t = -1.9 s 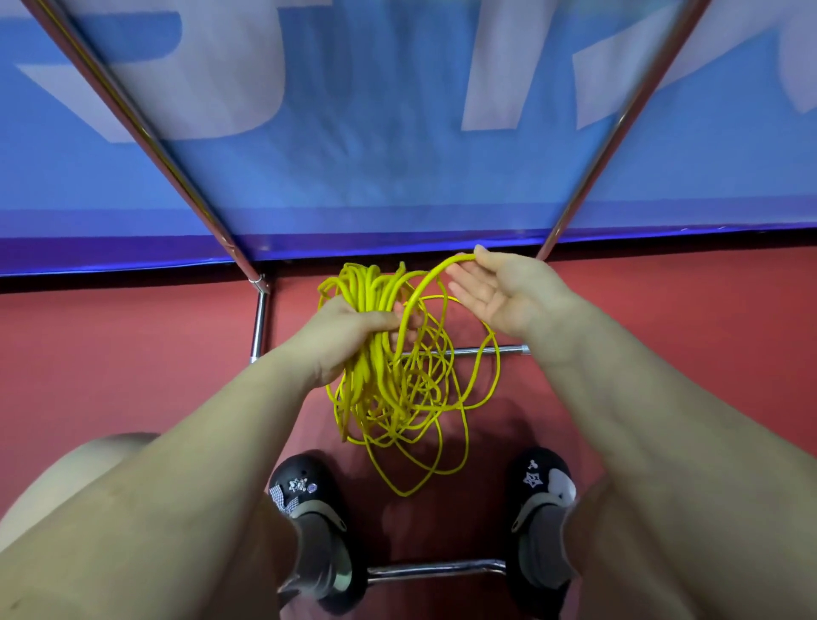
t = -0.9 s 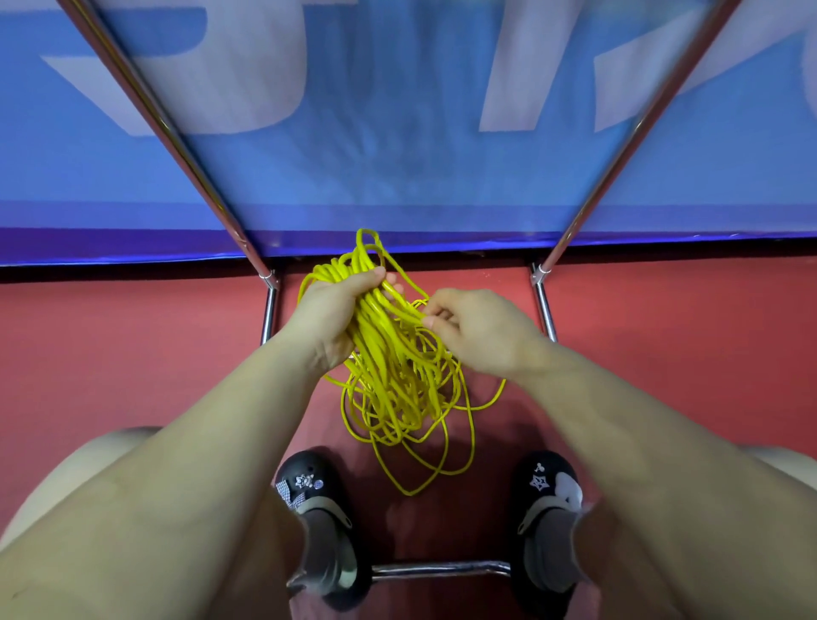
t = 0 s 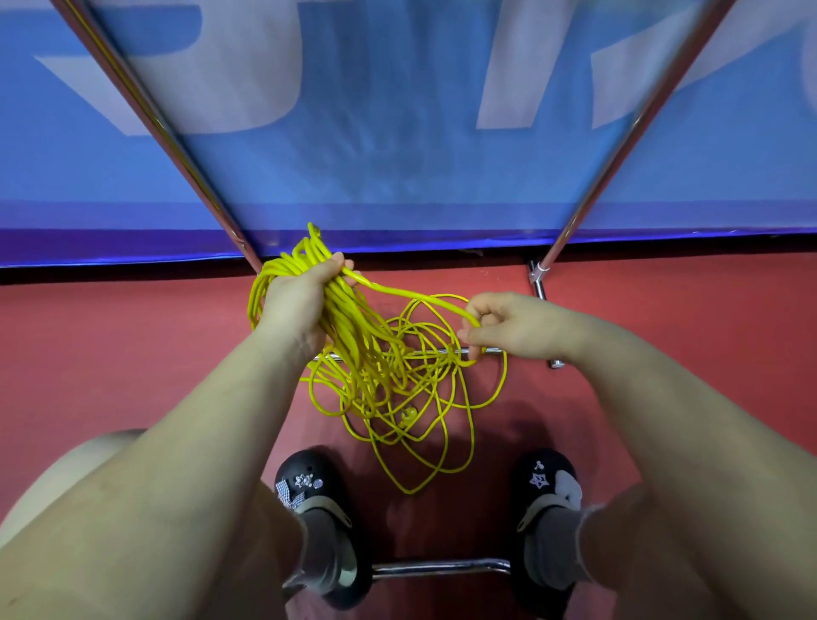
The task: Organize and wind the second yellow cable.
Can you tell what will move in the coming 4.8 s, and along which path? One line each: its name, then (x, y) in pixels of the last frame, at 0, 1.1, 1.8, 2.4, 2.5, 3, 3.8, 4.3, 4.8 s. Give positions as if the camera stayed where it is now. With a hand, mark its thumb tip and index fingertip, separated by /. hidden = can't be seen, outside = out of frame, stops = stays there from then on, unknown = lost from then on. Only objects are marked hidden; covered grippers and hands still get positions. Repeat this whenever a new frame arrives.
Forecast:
yellow cable: (357, 339) (380, 346) (356, 327) (322, 334) (324, 329) (347, 322) (400, 345) (379, 345) (367, 333)
left hand: (343, 256)/(354, 265) (369, 260)/(384, 272) (315, 236)/(316, 239) (257, 238)/(258, 240) (250, 230)/(261, 232) (346, 255)/(334, 244) (426, 315)/(432, 312) (373, 275)/(388, 273) (347, 255)/(364, 248)
right hand: (453, 334)/(466, 336) (424, 330)/(403, 322) (473, 375)/(495, 376) (497, 367)/(505, 369) (501, 341)/(503, 344) (489, 257)/(489, 265) (483, 240)/(474, 243) (432, 329)/(439, 332) (427, 339)/(437, 335)

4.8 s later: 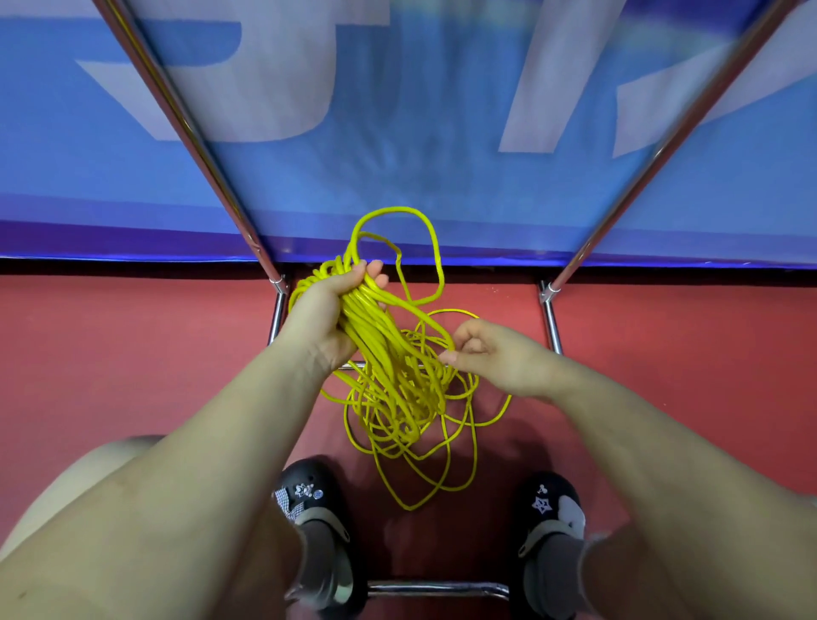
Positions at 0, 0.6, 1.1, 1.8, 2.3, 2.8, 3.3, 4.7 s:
yellow cable: (383, 349) (363, 343) (374, 348) (403, 370) (393, 362) (392, 361) (395, 368) (366, 339)
left hand: (367, 270)/(385, 265) (334, 261)/(345, 258) (360, 261)/(367, 262) (434, 300)/(439, 316) (420, 302)/(414, 294) (393, 278)/(397, 284) (406, 297)/(414, 304) (348, 252)/(350, 248)
right hand: (441, 358)/(452, 355) (485, 361)/(483, 355) (472, 299)/(463, 290) (460, 262)/(462, 275) (447, 283)/(450, 277) (440, 345)/(442, 346) (445, 315)/(447, 324) (500, 326)/(502, 331)

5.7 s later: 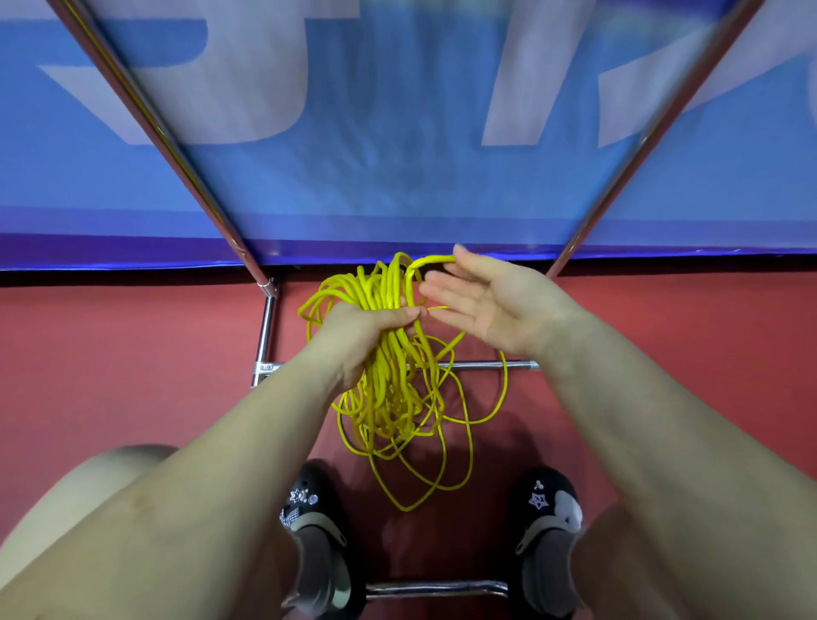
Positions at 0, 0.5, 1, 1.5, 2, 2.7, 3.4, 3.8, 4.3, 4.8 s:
yellow cable: (391, 363) (377, 361) (355, 351) (339, 353) (376, 369) (376, 371) (374, 357) (365, 366) (402, 378) (384, 370)
left hand: (420, 314)/(422, 312) (369, 283)/(380, 289) (341, 270)/(349, 274) (317, 271)/(321, 274) (406, 324)/(408, 322) (400, 314)/(400, 314) (363, 276)/(372, 279) (384, 303)/(388, 304) (434, 361)/(436, 350) (408, 317)/(412, 318)
right hand: (448, 253)/(440, 266) (417, 365)/(415, 355) (421, 335)/(442, 363) (451, 347)/(443, 332) (437, 273)/(442, 275) (423, 308)/(431, 312) (406, 329)/(417, 330) (438, 289)/(440, 284) (472, 284)/(467, 285) (425, 345)/(427, 346)

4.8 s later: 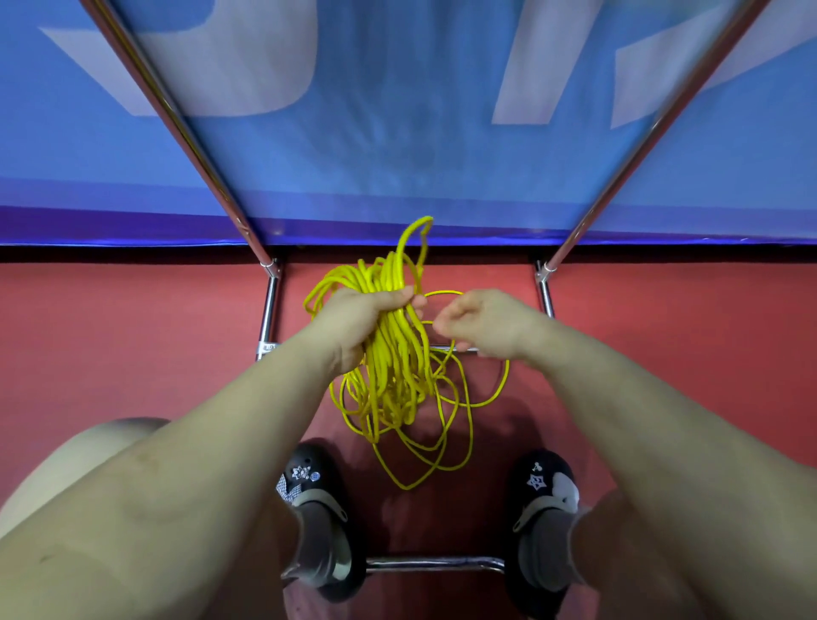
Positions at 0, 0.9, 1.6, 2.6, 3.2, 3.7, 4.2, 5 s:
yellow cable: (391, 348) (381, 340) (367, 320) (331, 319) (390, 331) (407, 336) (386, 330) (359, 317)
left hand: (415, 295)/(420, 296) (390, 257)/(396, 265) (339, 225)/(350, 233) (339, 262)/(336, 252) (408, 300)/(417, 301) (439, 303)/(436, 296) (382, 258)/(396, 258) (339, 233)/(348, 233)
right hand: (432, 324)/(434, 325) (439, 269)/(416, 249) (459, 341)/(486, 341) (479, 303)/(475, 283) (460, 261)/(456, 262) (477, 246)/(468, 254) (437, 316)/(431, 307) (472, 334)/(470, 330)

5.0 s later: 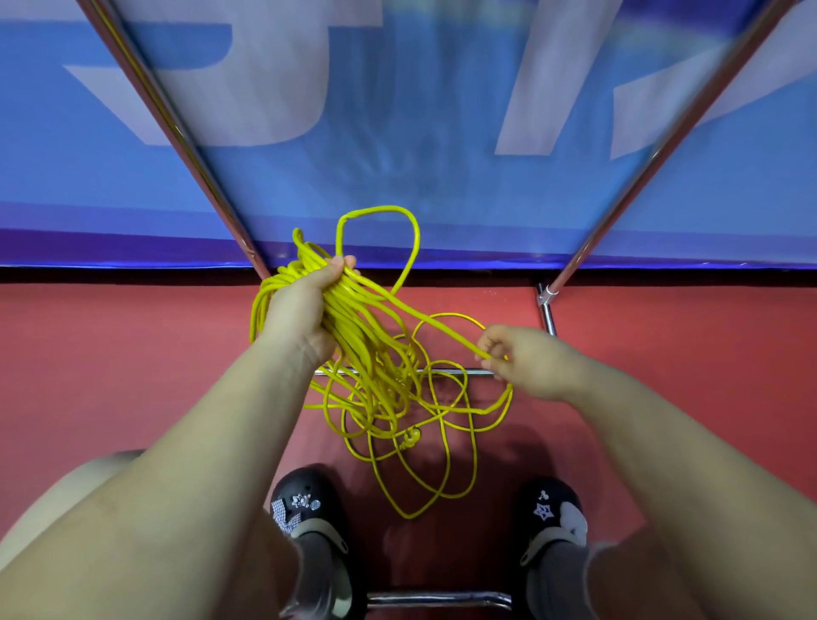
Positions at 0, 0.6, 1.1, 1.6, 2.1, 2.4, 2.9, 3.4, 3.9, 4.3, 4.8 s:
yellow cable: (365, 343) (370, 350) (392, 397) (417, 392) (377, 396) (374, 388) (374, 383) (418, 401) (400, 389) (398, 383) (379, 370)
left hand: (347, 260)/(356, 260) (380, 247)/(379, 245) (433, 340)/(437, 340) (454, 373)/(456, 356) (399, 333)/(401, 334) (377, 316)/(387, 321) (405, 342)/(405, 341) (460, 387)/(455, 379) (419, 322)/(428, 323) (416, 310)/(420, 308) (384, 295)/(388, 293)
right hand: (478, 360)/(475, 355) (490, 298)/(492, 286) (486, 317)/(487, 310) (472, 306)/(469, 298) (410, 353)/(413, 352) (400, 367)/(397, 361) (449, 293)/(443, 300) (476, 289)/(471, 294) (408, 369)/(424, 357) (433, 327)/(423, 322) (428, 354)/(460, 369)

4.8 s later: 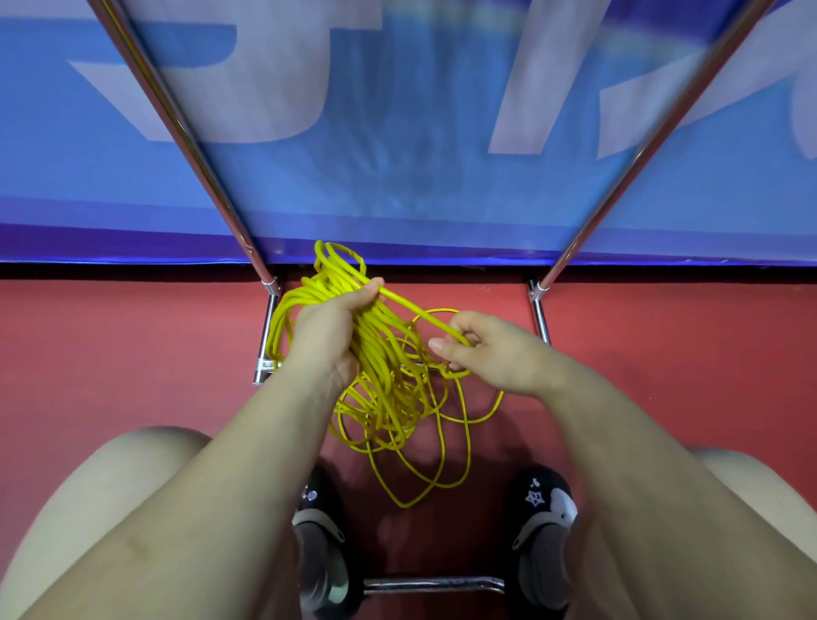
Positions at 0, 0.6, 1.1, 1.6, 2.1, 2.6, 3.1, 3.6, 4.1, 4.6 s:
yellow cable: (379, 357) (362, 362) (401, 373) (370, 353) (331, 353) (365, 351) (408, 366) (422, 371) (393, 362) (368, 344)
left hand: (384, 286)/(387, 283) (352, 282)/(367, 291) (411, 298)/(416, 307) (355, 264)/(359, 278) (321, 271)/(322, 280) (381, 294)/(377, 293) (443, 331)/(439, 330) (459, 344)/(455, 327) (391, 288)/(394, 297) (355, 269)/(364, 274)
right hand: (426, 341)/(456, 356) (453, 346)/(436, 342) (429, 343)/(444, 355) (459, 376)/(484, 383) (476, 351)/(489, 345) (457, 324)/(461, 320) (483, 293)/(483, 296) (477, 287)/(473, 290) (420, 374)/(438, 374) (436, 375)/(438, 358)

